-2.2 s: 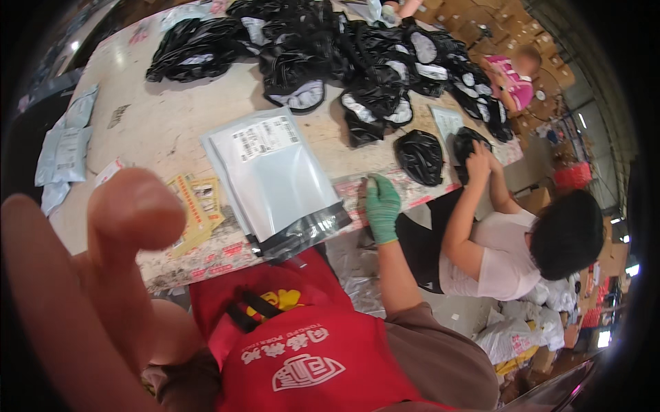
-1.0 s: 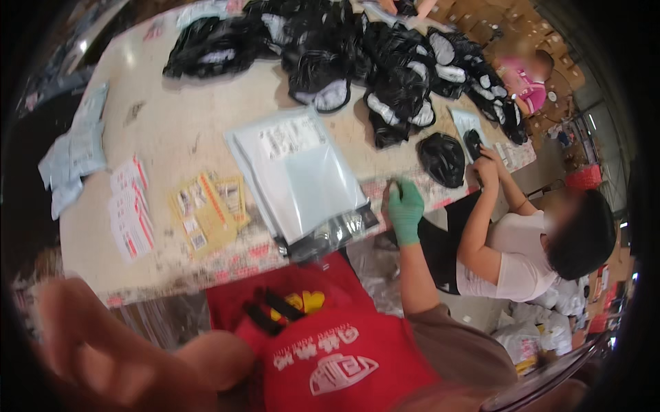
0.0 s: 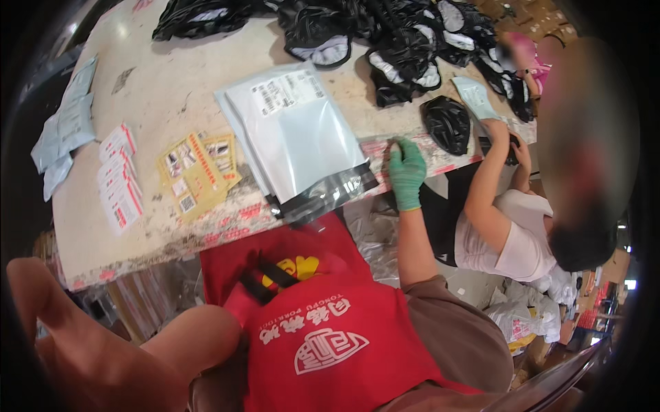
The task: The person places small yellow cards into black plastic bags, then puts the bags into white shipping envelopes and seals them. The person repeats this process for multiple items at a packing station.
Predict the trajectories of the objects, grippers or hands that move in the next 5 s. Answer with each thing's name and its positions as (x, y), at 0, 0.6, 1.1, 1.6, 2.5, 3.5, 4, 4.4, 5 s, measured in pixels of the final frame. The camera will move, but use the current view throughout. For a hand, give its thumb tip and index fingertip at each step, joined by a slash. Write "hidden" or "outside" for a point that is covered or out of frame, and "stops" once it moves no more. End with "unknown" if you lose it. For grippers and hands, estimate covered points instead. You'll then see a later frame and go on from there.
white shipping envelope: (299, 141) (301, 144) (300, 153) (291, 165) (286, 152) (263, 183) (51, 126) (51, 126) hidden
black bag with grey lining: (404, 72) (404, 72) (404, 72) (404, 72) (404, 72) (404, 72) (380, 81) (307, 151) (307, 159)
left hand: (176, 347)/(137, 288) (285, 235)/(286, 230) (283, 233)/(289, 240) (277, 249)/(289, 249) (249, 184)/(244, 164) (218, 190)/(227, 177) (307, 181)/(303, 146) (289, 168)/(269, 122) (214, 177)/(210, 157)
right hand: (394, 146)/(395, 141) (364, 180)/(372, 173) (300, 233)/(298, 218) (396, 231)/(394, 232) (342, 183)/(342, 180) (333, 187)/(327, 162) (379, 99)/(384, 81) (351, 152)/(336, 147) (326, 129)/(312, 119)

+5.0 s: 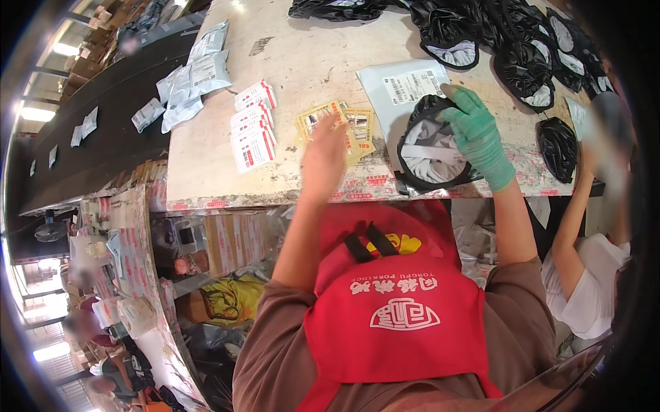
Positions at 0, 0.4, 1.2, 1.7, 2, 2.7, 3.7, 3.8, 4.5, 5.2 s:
white shipping envelope: (404, 103) (404, 103) (404, 103) (404, 103) (404, 103) (404, 103) (416, 122) (413, 122) (423, 114) (423, 126)
black bag with grey lining: (435, 146) (435, 139) (435, 140) (435, 140) (435, 140) (436, 143) (509, 152) (510, 149) (434, 174) (413, 192)
yellow printed card: (324, 124) (325, 134) (350, 176) (368, 198) (434, 181) (457, 157) hidden hidden hidden hidden
small white and red card: hidden hidden (281, 192) (357, 185) (400, 183) hidden hidden hidden hidden hidden
left hand: (349, 145)/(348, 126) (326, 143)/(326, 130) (278, 205)/(277, 194) (340, 177)/(339, 164) (409, 203)/(414, 178) (430, 178)/(431, 165) (416, 167)/(424, 156) (418, 165)/(426, 157) (399, 169)/(394, 153) (403, 194)/(408, 197)
right hand: (454, 123)/(443, 112) (408, 156)/(401, 135) (381, 170)/(382, 167) (384, 187)/(380, 178) (424, 199)/(417, 173) (444, 182)/(452, 160) (510, 166)/(523, 149) (506, 170)/(524, 150) (423, 150)/(418, 152) (413, 155)/(420, 133)

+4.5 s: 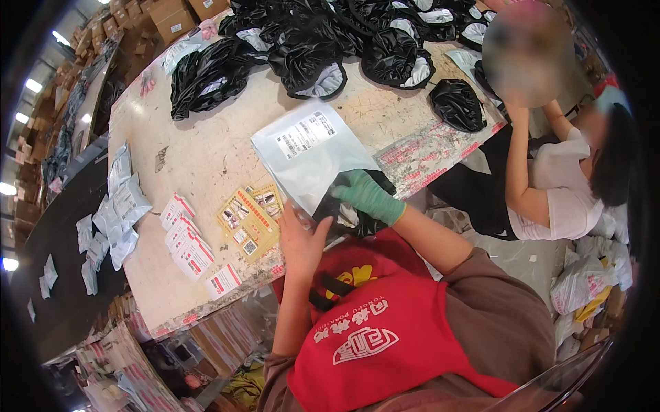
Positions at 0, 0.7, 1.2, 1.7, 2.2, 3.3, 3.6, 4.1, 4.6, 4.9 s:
white shipping envelope: (315, 160) (320, 168) (315, 172) (328, 173) (326, 183) (329, 188) (363, 194) (128, 213) stops
black bag with grey lining: (353, 204) (345, 228) hidden hidden hidden hidden hidden hidden hidden hidden
black bag with grey lining: (311, 68) (311, 68) (311, 68) (311, 68) (311, 68) (311, 68) (311, 68) (311, 68) (306, 72) (316, 86)
left hand: (319, 219)/(307, 208) (335, 237)/(341, 236) (329, 234)/(335, 229) (337, 251)/(339, 251) (321, 269)/(324, 267) (304, 210)/(289, 194) (322, 218)/(326, 207) (236, 241)/(221, 226) (256, 224)/(248, 211) (255, 221)/(251, 209)
right hand: (330, 191)/(328, 194) (327, 198)/(324, 175) (313, 194)/(311, 175) (354, 243)/(351, 234) (445, 219)/(448, 217) (360, 192)/(342, 180) (377, 209)/(360, 191) (396, 152)/(390, 139) (326, 80)/(317, 59) (329, 57)/(321, 45)

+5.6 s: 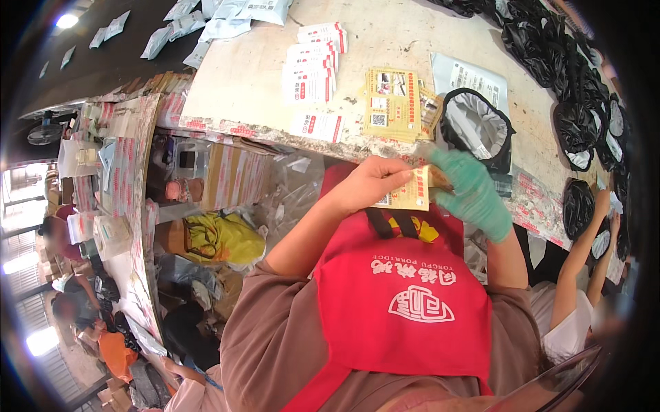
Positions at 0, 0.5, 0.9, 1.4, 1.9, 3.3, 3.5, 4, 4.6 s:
white shipping envelope: (469, 88) (469, 88) (469, 88) (469, 88) (469, 88) (469, 88) (472, 117) (471, 116) (481, 121)
black bag with grey lining: (476, 128) (476, 128) (476, 128) (476, 128) (473, 143) (532, 206) (515, 203) (531, 193) (477, 181)
yellow printed card: (409, 188) (417, 169) (419, 185) (472, 185) (463, 135) hidden hidden hidden hidden
small white and red card: (318, 127) (321, 144) (411, 174) hidden hidden hidden hidden hidden hidden
left hand: (408, 178)/(412, 185) (306, 151)/(313, 139) (396, 166)/(399, 162) (449, 202)/(468, 192) (440, 168)/(447, 158) (464, 167)/(476, 143) (464, 161)/(476, 146) (465, 152)/(471, 152) (458, 157)/(461, 138)
right hand: (433, 189)/(427, 158) (437, 172)/(433, 180) (431, 179)/(429, 181) (444, 212)/(447, 184) (464, 153)/(467, 130) (534, 216)/(553, 204) (511, 212)/(531, 197) (519, 205)/(545, 193) (469, 168)/(470, 159)

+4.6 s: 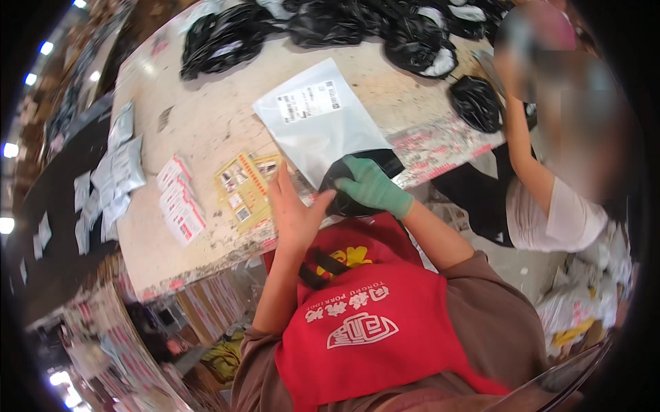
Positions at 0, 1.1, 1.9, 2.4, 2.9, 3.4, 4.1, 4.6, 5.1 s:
white shipping envelope: (322, 132) (239, 162) (367, 93) (312, 129) (309, 140) (326, 151) (323, 143) (324, 148) (317, 156)
black bag with grey lining: (353, 185) (297, 238) (402, 142) hidden hidden hidden hidden hidden hidden
left hand: (318, 185)/(307, 170) (267, 253)/(256, 218) (376, 139)/(377, 143) (315, 191)/(321, 191) (324, 202)/(326, 205) (319, 217)/(322, 218) (315, 215)/(316, 218) (319, 231)/(325, 234) (309, 244)/(314, 244)
right hand: (336, 183)/(335, 173) (276, 240)/(271, 216) (391, 125)/(398, 118) (320, 168)/(322, 159) (327, 185)/(326, 167) (304, 169)/(303, 150) (318, 182)/(317, 167) (343, 225)/(340, 214) (386, 208)/(389, 208)

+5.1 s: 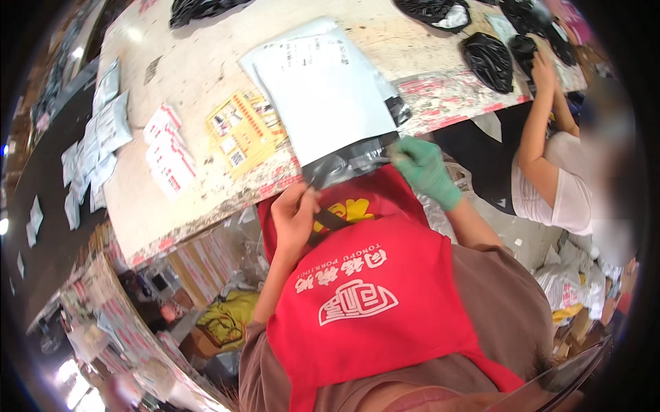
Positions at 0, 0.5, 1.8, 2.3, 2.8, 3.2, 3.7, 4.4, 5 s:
white shipping envelope: (322, 101) (319, 97) (123, 122) stops
black bag with grey lining: (433, 11) (433, 11) (433, 11) (433, 4) (366, 68) (353, 90) (356, 97) (346, 96) (345, 95)
yellow printed card: (239, 134) (239, 134) (239, 134) (239, 134) (239, 134) (239, 134) (239, 134) (242, 130) (274, 173)
left hand: (312, 192)/(317, 193) (301, 171)/(316, 151) (311, 103)/(302, 77) (355, 118)/(351, 87) (347, 109)/(312, 73) (351, 115)/(345, 106) (300, 111)/(304, 87) (258, 138)/(251, 122) (263, 163)/(268, 149)
right hand: (397, 158)/(400, 158) (396, 140)/(384, 130) (413, 74)/(415, 58) (431, 8)/(441, 8) (375, 116)/(367, 106) (368, 115)/(362, 98) (363, 90)/(351, 78) (317, 129)/(305, 100) (296, 142)/(274, 127)

